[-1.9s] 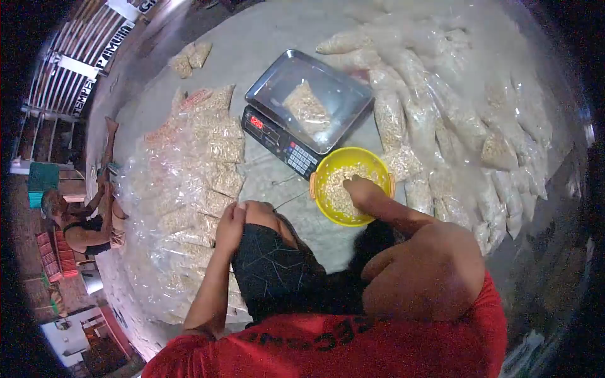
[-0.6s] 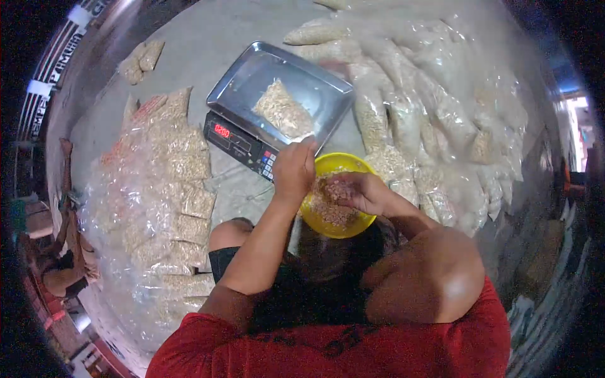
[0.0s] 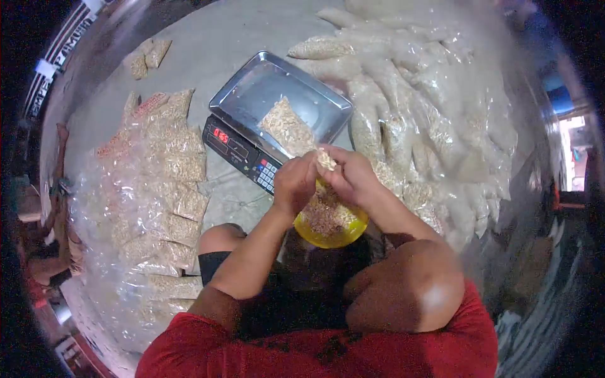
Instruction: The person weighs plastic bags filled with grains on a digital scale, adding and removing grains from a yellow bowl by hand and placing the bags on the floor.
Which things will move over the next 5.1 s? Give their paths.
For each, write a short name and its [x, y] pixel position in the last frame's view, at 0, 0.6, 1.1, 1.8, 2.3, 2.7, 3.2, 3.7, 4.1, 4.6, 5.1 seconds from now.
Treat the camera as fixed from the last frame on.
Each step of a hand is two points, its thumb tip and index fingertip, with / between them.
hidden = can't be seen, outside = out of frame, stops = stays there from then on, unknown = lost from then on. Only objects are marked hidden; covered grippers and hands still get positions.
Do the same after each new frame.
small clear plastic bag of grains: [387, 176] [387, 176] [387, 176] [387, 176] [387, 176] [421, 173] [405, 143] [417, 194] stops
left hand: [316, 163]/[315, 153] [304, 158]/[304, 144] [316, 170]/[315, 160] [336, 302]/[348, 294] [323, 231]/[341, 216] [322, 173]/[331, 161] [319, 168]/[316, 160] [282, 143]/[281, 139] [294, 149]/[296, 143] stops
right hand: [330, 148]/[320, 146] [335, 149]/[325, 154] [338, 220]/[328, 211] [360, 209]/[355, 198] [397, 168]/[406, 156] [438, 155]/[436, 158] [448, 131]/[444, 133] [342, 177]/[338, 162] [310, 168]/[310, 153] [311, 166]/[306, 158] [337, 217]/[331, 211]

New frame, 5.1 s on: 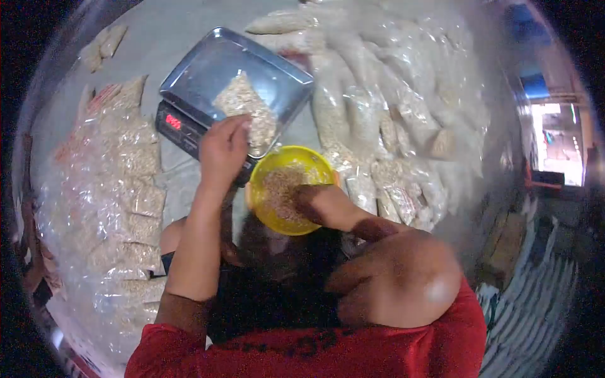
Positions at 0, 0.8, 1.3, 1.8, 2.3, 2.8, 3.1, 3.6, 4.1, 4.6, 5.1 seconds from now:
small clear plastic bag of grains: [248, 109] [234, 107] [234, 111] [240, 110] [154, 163] [150, 179] stops
small clear plastic bag of grains: [389, 174] [349, 159] [358, 107] [355, 19] [237, 89] [249, 107] stops
left hand: [246, 127]/[250, 119] [280, 166]/[289, 150] [257, 152]/[256, 146] [259, 162]/[260, 153] [128, 131]/[125, 125] [115, 186]/[117, 188] [163, 170]/[158, 167] [277, 159]/[264, 142] [271, 151]/[270, 150] [268, 148]/[267, 146] [263, 144]/[262, 141]
right hand: [301, 203]/[294, 195] [367, 147]/[374, 144] [382, 63]/[377, 70] [358, 48]/[350, 50] [279, 113]/[280, 111] [311, 210]/[292, 209] [295, 213]/[283, 203] [294, 203]/[286, 197] [280, 144]/[273, 147] [297, 159]/[288, 162] [287, 116]/[275, 120]

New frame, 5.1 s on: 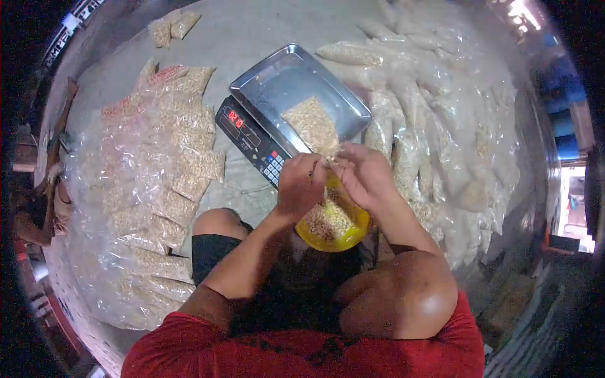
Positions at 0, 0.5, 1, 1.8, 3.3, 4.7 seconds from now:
long clear plastic bag of grains: [380, 132] [380, 132] [380, 132] [401, 193] [399, 201] [430, 203]
left hand: [321, 162]/[320, 160] [321, 166]/[320, 158] [352, 215]/[348, 209] [337, 188]/[331, 173] [300, 160]/[307, 142] [316, 188]/[302, 149]
right hand: [348, 144]/[337, 144] [337, 224]/[334, 214] [388, 199]/[395, 199] [453, 167]/[458, 163] [339, 225]/[334, 217] [497, 174]/[491, 174]

